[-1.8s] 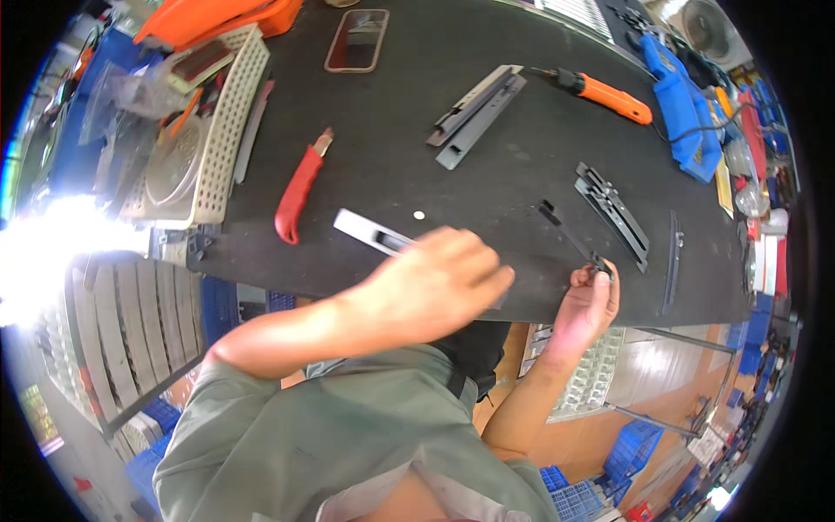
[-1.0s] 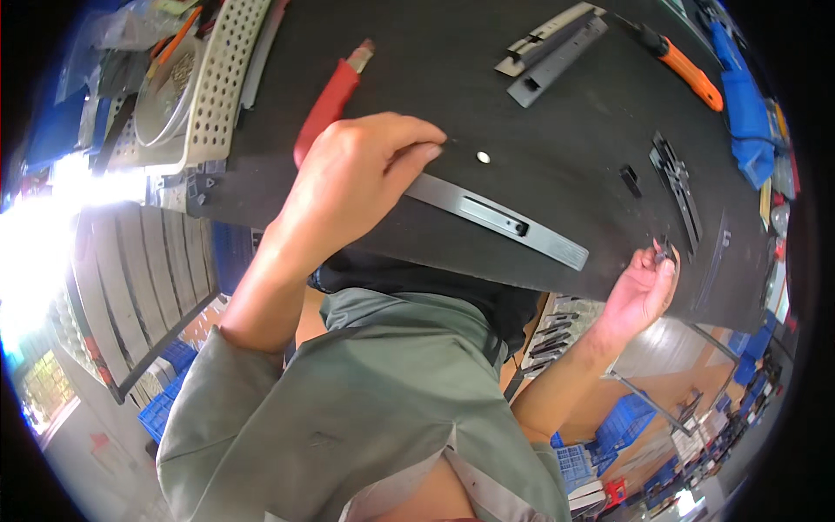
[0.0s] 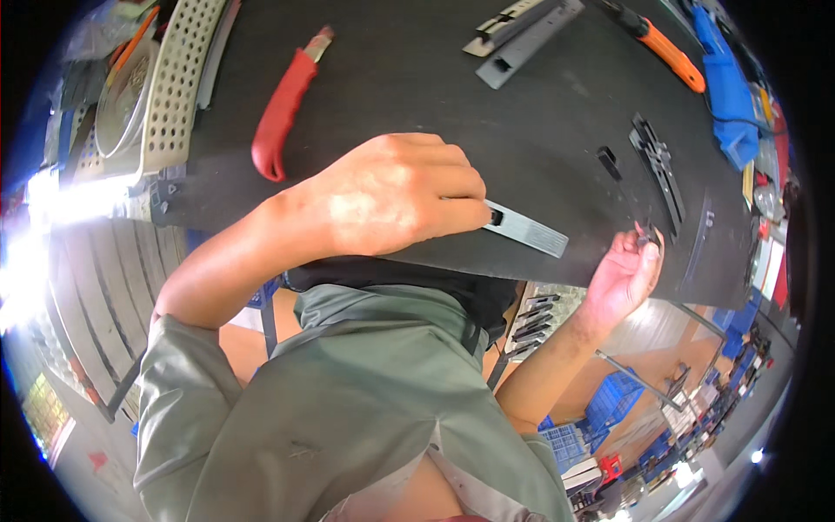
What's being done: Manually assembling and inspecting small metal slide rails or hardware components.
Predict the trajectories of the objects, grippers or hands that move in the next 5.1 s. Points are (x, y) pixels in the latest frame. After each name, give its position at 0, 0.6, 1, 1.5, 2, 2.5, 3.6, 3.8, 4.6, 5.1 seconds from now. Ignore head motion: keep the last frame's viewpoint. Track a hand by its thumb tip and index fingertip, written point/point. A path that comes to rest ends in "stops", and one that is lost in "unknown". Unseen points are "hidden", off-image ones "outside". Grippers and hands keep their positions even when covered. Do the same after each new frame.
gray metal latch housing: (493, 218) (463, 203) (467, 151) (462, 183) (456, 186) (460, 190) (480, 232) (485, 222) (556, 239) (483, 121)
thin metal slider bar with black ends: (629, 197) (596, 190) (613, 248) (574, 253) (567, 249) (566, 248) (589, 278) hidden hidden hidden
left hand: (450, 221)/(469, 206) (435, 219)/(463, 206) (436, 160)/(453, 152) (433, 183)/(446, 175) (436, 197)/(444, 185) (436, 202)/(445, 189) (456, 250)/(461, 230) (457, 242)/(516, 236) (490, 259)/(522, 232) (452, 147)/(469, 114)
right hand: (651, 250)/(651, 226) (615, 232)/(626, 215) (635, 292)/(647, 272) (613, 289)/(622, 265) (607, 282)/(612, 261) (605, 277)/(610, 256) (568, 287)/(575, 263) (548, 280)/(561, 256) (633, 294)/(656, 262) (633, 351)/(622, 352)

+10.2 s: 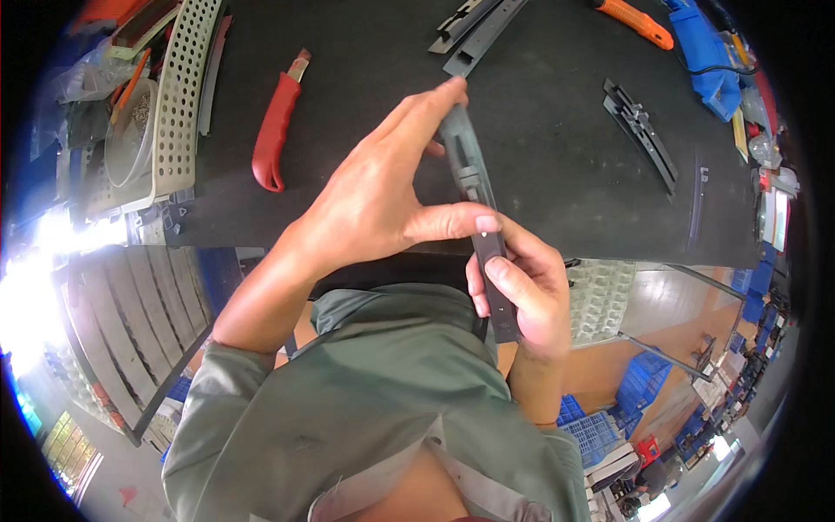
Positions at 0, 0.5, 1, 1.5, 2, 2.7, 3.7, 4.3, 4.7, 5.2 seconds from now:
gray metal latch housing: (480, 202) (464, 210) (469, 220) (431, 187) (431, 197) (461, 220) (418, 154) (337, 203) (277, 291) (299, 204)
thin metal slider bar with black ends: hidden hidden hidden hidden hidden hidden (616, 238) (608, 220) (629, 150) (622, 170)
left hand: (485, 207)/(458, 103) (433, 163)/(389, 116) (416, 152)/(381, 126) (395, 117)/(420, 104) (469, 230)/(507, 185) (448, 242)/(468, 190) (394, 163)/(410, 143) (315, 227)/(338, 231) (270, 292)/(286, 290) (297, 199)/(307, 209)
right hand: (495, 258)/(476, 207) (558, 248)/(506, 207) (549, 250)/(508, 210) (471, 267)/(448, 223) (512, 231)/(510, 197) (535, 251)/(546, 221) (648, 271)/(648, 247) (647, 257)/(642, 228) (665, 199)/(658, 170) (696, 194)/(681, 168)

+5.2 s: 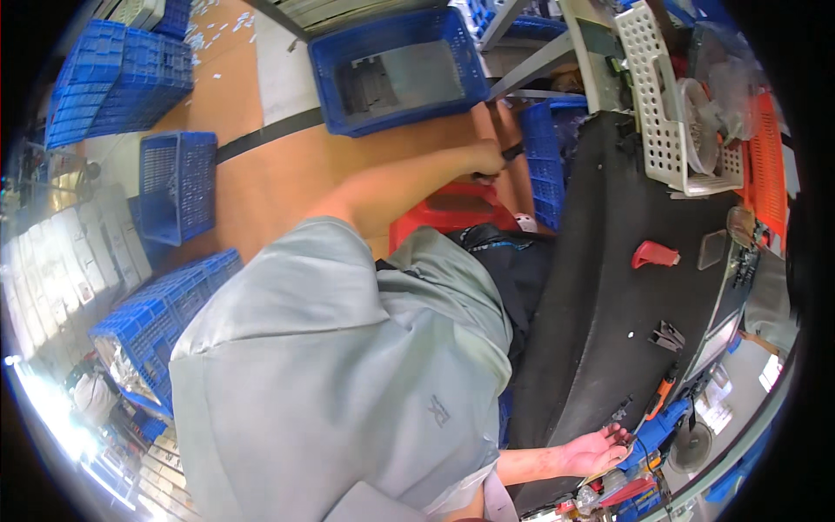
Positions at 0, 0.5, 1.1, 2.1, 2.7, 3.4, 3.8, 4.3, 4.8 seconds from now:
thin metal slider bar with black ends: (618, 415) (601, 411) (606, 373) (600, 396) (603, 394) (603, 392) (604, 390) (607, 388) (586, 410)
gray metal latch housing: (671, 331) (671, 331) (671, 331) (671, 331) (671, 331) (671, 331) (671, 331) (581, 343) (611, 323)
left hand: (509, 158)/(497, 167) (478, 182)/(479, 178) (655, 288)/(658, 274) (619, 309)/(628, 304) (615, 298)/(624, 292) (618, 309)/(622, 308) (611, 319)/(615, 319) (586, 340)/(590, 346) (623, 332)/(627, 334)
right hand: (627, 448)/(631, 438) (592, 433)/(599, 426) (590, 390)/(598, 392) (588, 421)/(594, 415) (589, 423)/(596, 417) (591, 420)/(597, 414) (591, 417)/(598, 413) (593, 416)/(599, 412) (575, 438)/(582, 433)

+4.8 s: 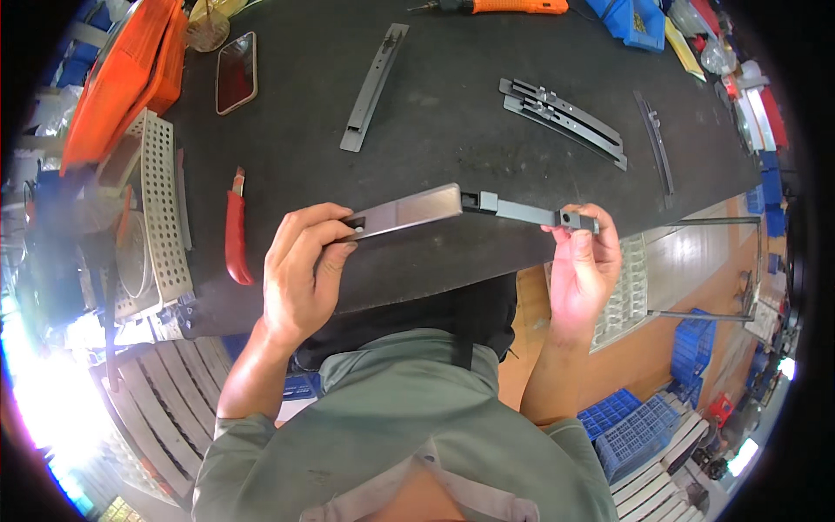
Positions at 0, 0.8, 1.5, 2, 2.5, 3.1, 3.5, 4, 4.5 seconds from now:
thin metal slider bar with black ends: (528, 213) (484, 232) hidden hidden hidden hidden hidden hidden hidden
gray metal latch housing: (363, 223) (383, 233) (463, 261) (443, 250) (446, 266) (453, 265) (385, 243) (397, 237) (360, 251)
gray metal latch housing: (373, 86) (373, 86) (373, 86) (373, 86) (373, 86) (373, 86) (373, 86) (373, 62) (398, 189)
left hand: (342, 239)/(342, 232) (352, 249)/(352, 241) (422, 287)/(420, 269) (414, 307)/(410, 281) (421, 333)/(418, 301) (411, 298)/(400, 284) (366, 268)/(356, 250) (371, 94)/(356, 95) (341, 228)/(398, 236)
right hand: (582, 233)/(582, 206) (492, 237)/(494, 215) (509, 285)/(509, 250) (469, 282)/(480, 217) (484, 267)/(492, 225) (520, 259)/(521, 225) (485, 210)/(475, 204) (485, 211)/(482, 197) (469, 130)/(448, 114)

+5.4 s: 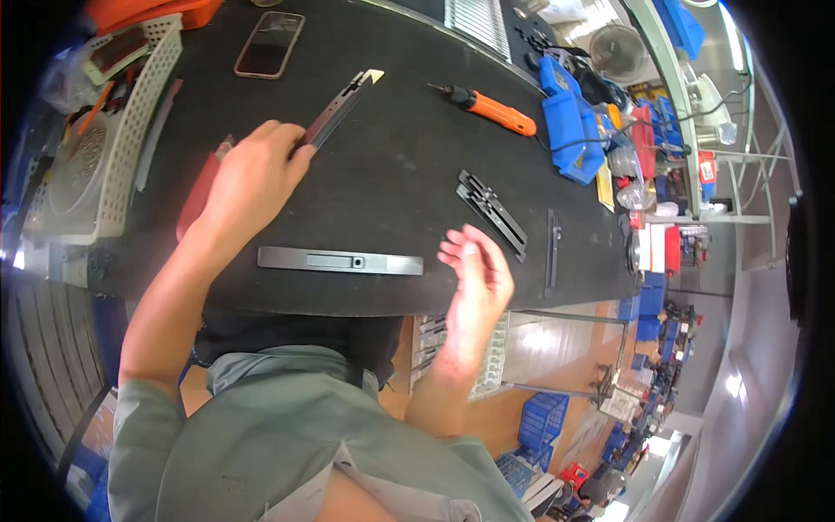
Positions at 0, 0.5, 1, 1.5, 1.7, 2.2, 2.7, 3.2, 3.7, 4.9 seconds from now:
gray metal latch housing: (341, 261) (341, 261) (341, 261) (341, 261) (350, 258) (388, 182) stops
gray metal latch housing: (331, 117) (333, 135) stops
gray metal latch cover plate: (155, 134) (177, 108) (189, 121) (361, 250) (409, 299) (418, 323) (392, 323) (394, 339) (382, 338) (374, 336)
red utility knife: (201, 191) (201, 191) (201, 191) (201, 191) (201, 191) (201, 191) (210, 159) (323, 277) (326, 279) (330, 276)
left hand: (309, 162)/(303, 145) (201, 148)/(183, 141) (200, 161)/(191, 147) (343, 305)/(338, 249) (342, 307)/(346, 261) (381, 211)/(377, 189) (212, 169)/(202, 143) (325, 289)/(325, 259) (322, 285)/(327, 266) (321, 286)/(326, 272)
right hand: (473, 243)/(471, 227) (511, 284)/(507, 271) (499, 277)/(493, 263) (400, 254)/(379, 228) (445, 278)/(413, 268) (433, 303)/(406, 298) (377, 311)/(355, 318) (387, 316)/(367, 348) (374, 315)/(359, 350) (363, 313)/(350, 345)

